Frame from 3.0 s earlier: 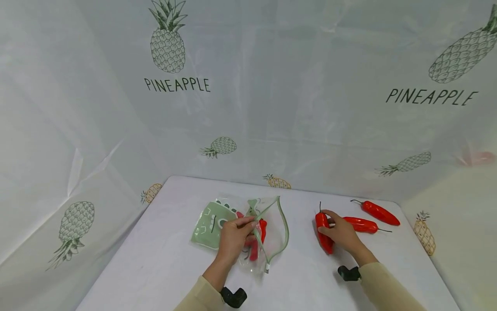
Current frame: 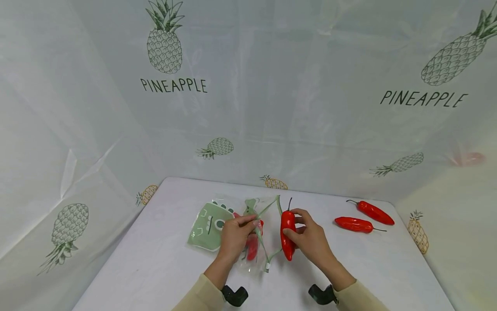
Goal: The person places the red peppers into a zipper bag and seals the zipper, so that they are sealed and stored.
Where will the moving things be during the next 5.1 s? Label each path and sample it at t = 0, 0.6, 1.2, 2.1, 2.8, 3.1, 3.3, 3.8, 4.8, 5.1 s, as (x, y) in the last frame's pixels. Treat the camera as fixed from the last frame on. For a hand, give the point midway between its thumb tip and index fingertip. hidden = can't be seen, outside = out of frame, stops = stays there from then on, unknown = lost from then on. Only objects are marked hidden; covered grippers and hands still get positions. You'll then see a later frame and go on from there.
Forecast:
red pepper: (288, 234) (278, 239) (273, 235) (271, 232) (263, 237) stops
right hand: (290, 225) (277, 230) (274, 224) (271, 224) (272, 225) (274, 224) (277, 222) (286, 219) (335, 213) (350, 213)

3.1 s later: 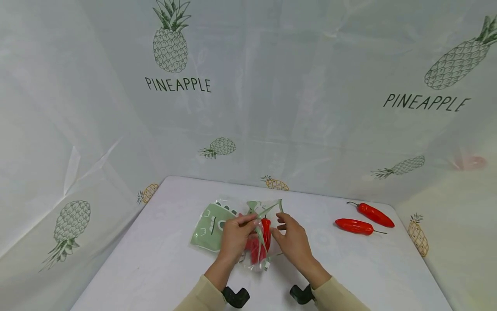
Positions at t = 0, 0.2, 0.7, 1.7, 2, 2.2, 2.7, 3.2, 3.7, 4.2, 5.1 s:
red pepper: (355, 226) (355, 226) (355, 226) (355, 226) (355, 226) (355, 226) (355, 226) (350, 226) (346, 228) (339, 223) (325, 221)
right hand: (275, 225) (278, 223) (287, 220) (336, 214) (350, 215) (359, 215) (363, 221) (361, 224) (353, 228) (343, 223) (331, 218)

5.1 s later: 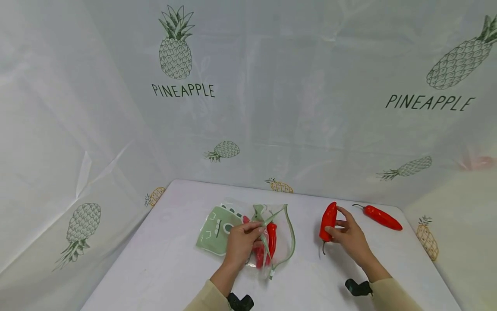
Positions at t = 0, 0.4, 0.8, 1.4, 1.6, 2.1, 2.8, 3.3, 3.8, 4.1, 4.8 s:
clear zipper bag with green dinosaur print: (245, 238) (245, 238) (244, 237) (244, 236) (244, 237) (245, 237) (245, 236) (242, 234) (241, 233) (239, 233) (236, 232)
red pepper: (328, 223) (322, 224) (319, 223) (302, 229) (297, 230) (290, 225) (275, 229) (270, 223) (268, 223) (264, 224) (259, 231)
left hand: (265, 229) (266, 229) (267, 228) (266, 226) (267, 226) (270, 227) (270, 223) (268, 222) (266, 220) (265, 220) (259, 214)
right hand: (336, 220) (329, 222) (325, 221) (308, 225) (303, 226) (295, 223) (278, 231) (271, 224) (268, 225) stops

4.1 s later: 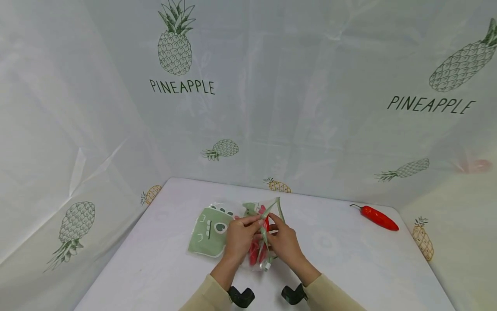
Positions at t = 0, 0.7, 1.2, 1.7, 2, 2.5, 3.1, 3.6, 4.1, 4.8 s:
right hand: (265, 225) (267, 228) (273, 222) (278, 221) (287, 217) (310, 211) (335, 207) (357, 205) (372, 204) (383, 209)

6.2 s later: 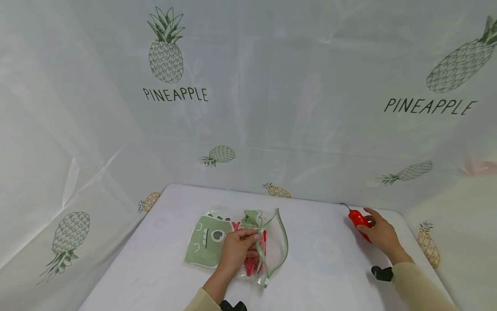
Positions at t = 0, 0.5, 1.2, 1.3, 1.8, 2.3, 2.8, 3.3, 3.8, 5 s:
red pepper: (361, 225) (355, 224) (344, 227) (342, 229) (334, 232) (327, 234) (318, 239) (309, 244) (297, 251) (273, 250)
right hand: (368, 220) (364, 217) (352, 220) (351, 222) (343, 224) (335, 227) (326, 231) (315, 234) (301, 239) (274, 238)

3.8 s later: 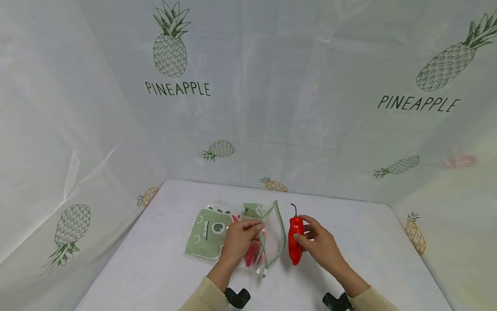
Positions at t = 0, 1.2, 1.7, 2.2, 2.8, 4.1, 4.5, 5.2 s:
red pepper: (296, 240) (273, 239) (271, 241) (272, 236) (271, 245) (266, 243) (266, 243) (268, 248)
left hand: (264, 227) (267, 229) (265, 227) (264, 228) (261, 225) (260, 229) (261, 232) (267, 238)
right hand: (299, 229) (273, 228) (269, 230) (275, 224) (271, 234) (281, 219) (284, 209) (282, 221)

